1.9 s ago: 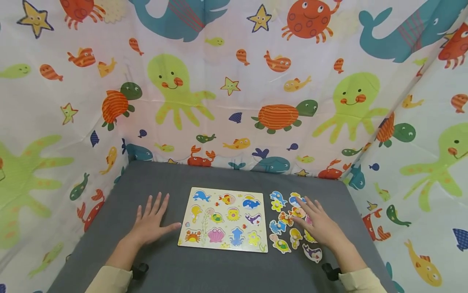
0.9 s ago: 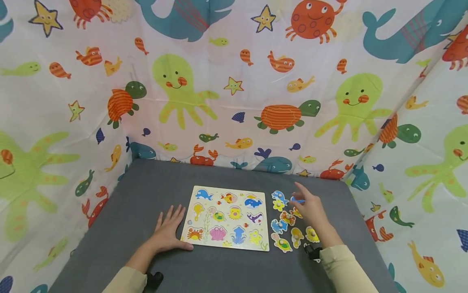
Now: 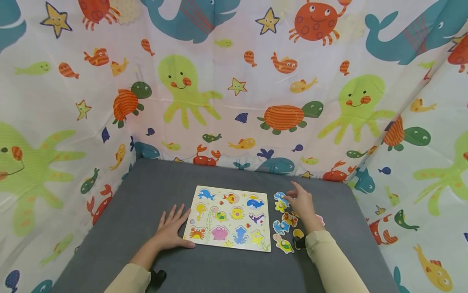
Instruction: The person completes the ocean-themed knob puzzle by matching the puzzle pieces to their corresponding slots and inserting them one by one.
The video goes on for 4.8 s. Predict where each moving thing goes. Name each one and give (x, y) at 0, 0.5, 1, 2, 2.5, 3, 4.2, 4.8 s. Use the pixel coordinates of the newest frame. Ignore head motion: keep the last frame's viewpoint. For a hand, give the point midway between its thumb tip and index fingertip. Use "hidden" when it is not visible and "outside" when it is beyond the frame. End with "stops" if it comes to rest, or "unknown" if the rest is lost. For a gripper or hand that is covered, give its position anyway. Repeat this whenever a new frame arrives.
light blue dolphin puzzle piece: (280, 197) (280, 197) (280, 197) (280, 192) (274, 188) (263, 185) (221, 184) (210, 187)
right hand: (289, 187) (291, 189) (288, 189) (284, 188) (278, 185) (265, 183) (224, 183) (214, 185)

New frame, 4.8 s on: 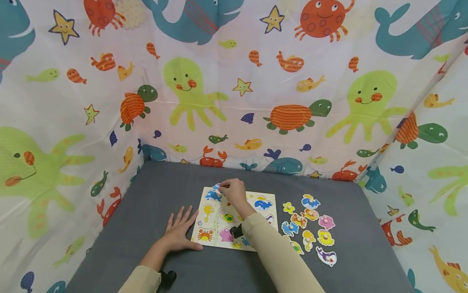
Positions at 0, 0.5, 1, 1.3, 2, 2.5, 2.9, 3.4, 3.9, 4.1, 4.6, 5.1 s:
light blue dolphin puzzle piece: (217, 189) (212, 194) (211, 195) (210, 195) (209, 195) (209, 195) (213, 195) stops
right hand: (221, 187) (216, 191) (215, 192) (214, 192) (213, 193) (213, 193) (218, 189) (227, 183) (241, 180) (246, 179) (263, 180) (282, 184)

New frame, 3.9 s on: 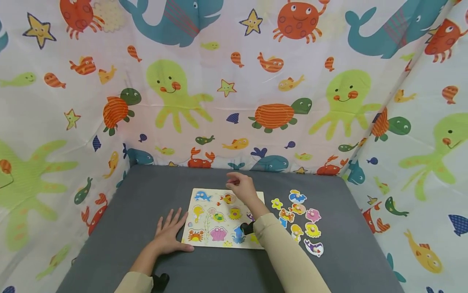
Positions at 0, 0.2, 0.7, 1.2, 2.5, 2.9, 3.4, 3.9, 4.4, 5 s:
orange and yellow fish puzzle piece: (298, 208) (298, 208) (298, 208) (298, 208) (298, 208) (298, 208) (297, 207) (295, 206) (290, 201) (269, 196)
right hand: (229, 179) (234, 178) (251, 178) (269, 181) (302, 201) (300, 204) (299, 206) (298, 204) (292, 198) (271, 194)

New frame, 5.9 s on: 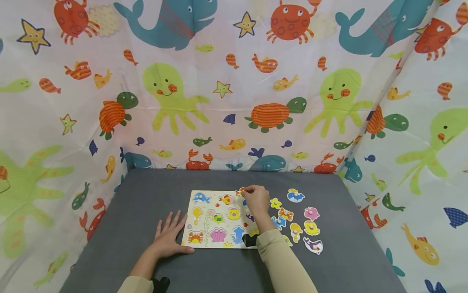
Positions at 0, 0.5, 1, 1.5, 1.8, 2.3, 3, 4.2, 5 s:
orange and yellow fish puzzle piece: (242, 192) (232, 195) (226, 198) stops
right hand: (244, 190) (235, 192) (231, 195) (229, 197) (228, 197) (227, 198) (233, 191) (266, 184) (289, 189)

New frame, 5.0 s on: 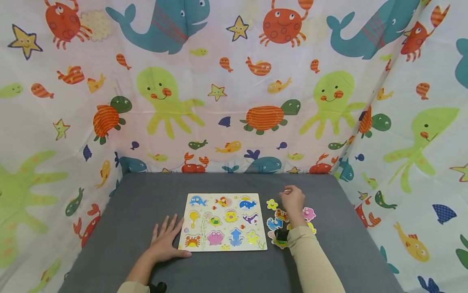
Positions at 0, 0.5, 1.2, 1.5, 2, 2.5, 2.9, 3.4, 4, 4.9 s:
dark blue whale puzzle piece: (290, 196) (290, 196) (290, 196) (288, 195) (287, 194) (275, 190) (268, 191) (252, 200) (246, 204) (245, 203)
right hand: (285, 190) (295, 189) (294, 193) (293, 192) (290, 190) (278, 187) (270, 188) (255, 196) (249, 198) (248, 197)

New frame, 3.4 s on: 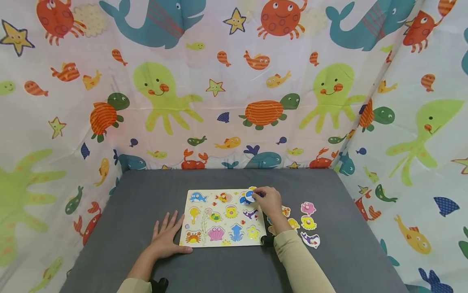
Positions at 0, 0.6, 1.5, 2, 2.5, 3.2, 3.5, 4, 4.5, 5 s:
right hand: (255, 192) (249, 194) (248, 193) (255, 187) (266, 182) (293, 183) (300, 192) (295, 213) (294, 221) (292, 226)

